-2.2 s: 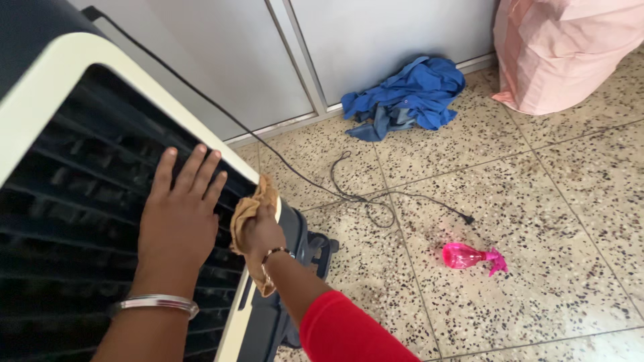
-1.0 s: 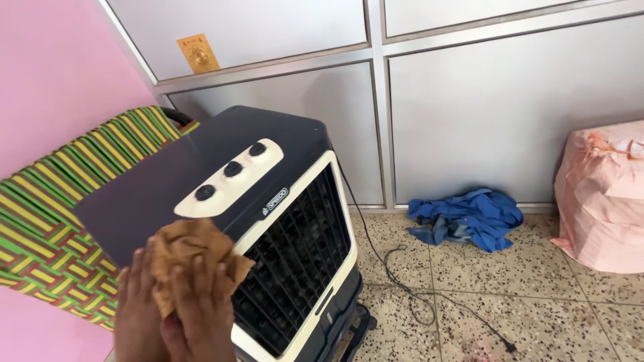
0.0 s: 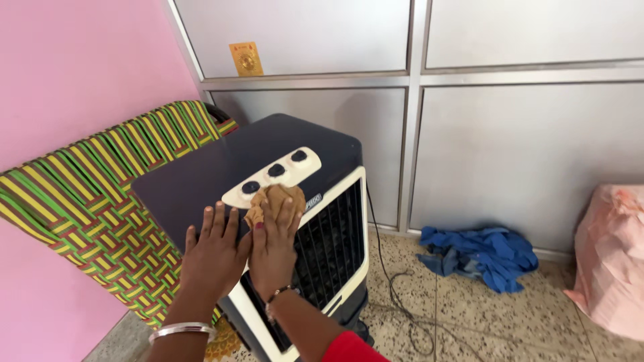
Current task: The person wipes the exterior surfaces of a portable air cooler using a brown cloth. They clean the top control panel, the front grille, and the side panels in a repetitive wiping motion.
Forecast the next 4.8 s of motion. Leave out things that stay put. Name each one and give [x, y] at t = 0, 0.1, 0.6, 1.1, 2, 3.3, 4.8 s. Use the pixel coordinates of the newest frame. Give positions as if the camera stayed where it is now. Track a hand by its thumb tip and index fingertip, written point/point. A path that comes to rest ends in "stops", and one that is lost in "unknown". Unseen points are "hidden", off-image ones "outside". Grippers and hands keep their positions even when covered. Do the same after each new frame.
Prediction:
brown cloth: [276, 204] [273, 204] [281, 195] [324, 166] [275, 195] [288, 192] [270, 188]
left hand: [249, 235]/[232, 208] [252, 231]/[234, 205] [256, 217]/[223, 208] [252, 221]/[220, 209] [229, 217]/[208, 207] [219, 222]/[191, 217] [219, 220]/[189, 217]
right hand: [257, 224]/[264, 202] [262, 219]/[264, 201] [289, 200]/[277, 189] [324, 160]/[318, 151] [266, 235]/[251, 208] [304, 220]/[280, 212] [291, 230]/[274, 211]

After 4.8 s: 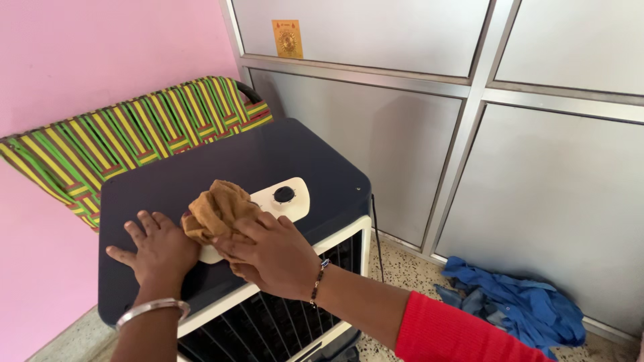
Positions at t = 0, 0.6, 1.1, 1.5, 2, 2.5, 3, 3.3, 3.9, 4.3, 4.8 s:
brown cloth: [219, 213] [215, 193] [241, 185] [244, 209] [235, 220] [298, 197] [227, 234] [247, 179] [286, 185] [295, 196] [295, 191]
navy and cream portable air cooler: [241, 246] [241, 246] [241, 246] [241, 246] [241, 246] [241, 246] [241, 246] [241, 246] [250, 249] [256, 258] [259, 261]
left hand: [180, 223]/[152, 211] [196, 203]/[168, 201] [212, 209]/[175, 201] [187, 210]/[176, 202] [177, 217]/[146, 211] [166, 232]/[134, 231] [166, 231]/[112, 241] [170, 231]/[117, 238] [177, 227]/[126, 229] [179, 231]/[132, 224] [185, 225]/[175, 206]
right hand: [234, 269]/[217, 243] [213, 186]/[214, 177] [258, 202]/[245, 184] [251, 251]/[234, 229] [288, 234]/[231, 234] [328, 198]/[299, 204] [250, 255]/[224, 255] [266, 184]/[251, 180] [305, 185]/[288, 179] [314, 202]/[300, 197] [313, 223]/[292, 200]

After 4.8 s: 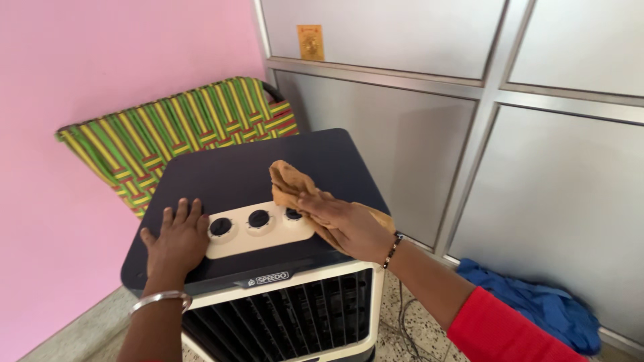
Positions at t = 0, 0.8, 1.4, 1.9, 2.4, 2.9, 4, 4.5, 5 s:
brown cloth: [300, 191] [225, 227] [313, 219] [217, 257] [269, 248] [221, 286] [347, 245] [245, 267] [316, 244]
left hand: [203, 217]/[195, 200] [186, 220]/[184, 215] [198, 245]/[179, 225] [209, 261]/[192, 228] [198, 255]/[189, 225] [189, 253]/[196, 228] [226, 237]/[193, 211] [220, 269]/[206, 215] [250, 217]/[206, 216]
right hand: [315, 221]/[297, 199] [237, 277]/[196, 253] [345, 256]/[330, 216] [230, 292]/[200, 259] [307, 277]/[260, 268] [237, 310]/[196, 310] [377, 268]/[338, 259] [270, 291]/[229, 275] [338, 269]/[318, 242]

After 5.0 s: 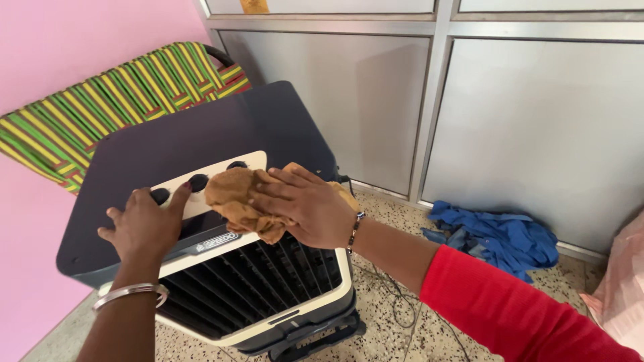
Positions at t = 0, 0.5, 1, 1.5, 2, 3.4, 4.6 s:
brown cloth: [250, 201] [256, 168] [256, 118] [182, 141] [246, 156] [258, 188] [252, 191]
left hand: [188, 187]/[144, 194] [212, 170]/[179, 174] [219, 178]/[199, 167] [212, 177]/[196, 166] [202, 173]/[190, 176] [133, 209]/[122, 189] [146, 209]/[126, 188]
right hand: [279, 223]/[251, 199] [278, 173]/[269, 161] [270, 123]/[269, 112] [186, 157]/[177, 158] [246, 185]/[235, 164] [297, 222]/[259, 211] [286, 219]/[257, 194]

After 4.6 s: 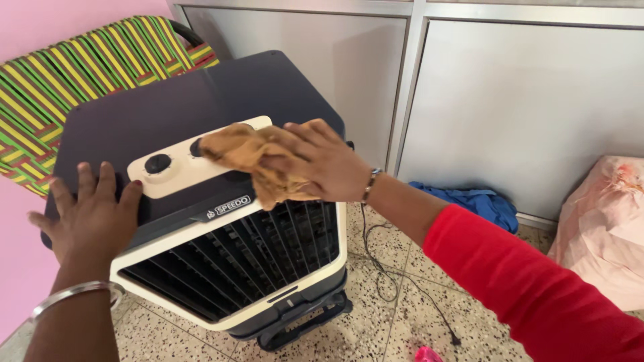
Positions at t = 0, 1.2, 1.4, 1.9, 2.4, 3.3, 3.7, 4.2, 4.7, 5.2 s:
brown cloth: [257, 161] [236, 175] [215, 176] [202, 158] [213, 167] [230, 164] [248, 123] [292, 157] [248, 186] [227, 188]
left hand: [135, 185]/[109, 163] [111, 180]/[94, 176] [139, 163]/[97, 169] [162, 164]/[105, 172] [161, 172]/[105, 173] [153, 172]/[100, 183] [152, 172]/[101, 185] [151, 172]/[97, 183] [151, 173]/[98, 184] [153, 175]/[104, 185]
right hand: [291, 190]/[265, 163] [238, 201]/[225, 158] [212, 189]/[195, 148] [192, 134]/[203, 128] [214, 171]/[208, 139] [217, 139]/[219, 115] [243, 102]/[249, 76] [301, 143]/[309, 111] [254, 197]/[231, 161] [195, 175]/[188, 155]

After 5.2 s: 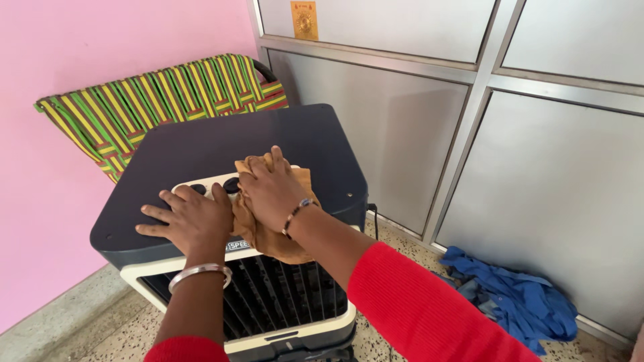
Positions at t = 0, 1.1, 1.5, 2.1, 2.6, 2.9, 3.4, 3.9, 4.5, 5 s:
brown cloth: [270, 211] [240, 210] [227, 198] [226, 193] [296, 209] [262, 215] [199, 205] [204, 204] [254, 233] [190, 261]
left hand: [214, 188]/[175, 189] [203, 198]/[191, 172] [199, 198]/[188, 174] [199, 199]/[189, 171] [188, 206]/[172, 182] [181, 209]/[172, 185] [181, 214]/[172, 186] [186, 219]/[174, 188] [188, 211]/[184, 189] [178, 211]/[180, 187]
right hand: [246, 195]/[245, 177] [237, 235]/[220, 205] [220, 182]/[220, 173] [212, 198]/[208, 173] [298, 235]/[278, 212] [255, 251]/[234, 227] [179, 179]/[185, 176] [182, 212]/[176, 182] [285, 259]/[262, 264] [179, 290]/[150, 291]

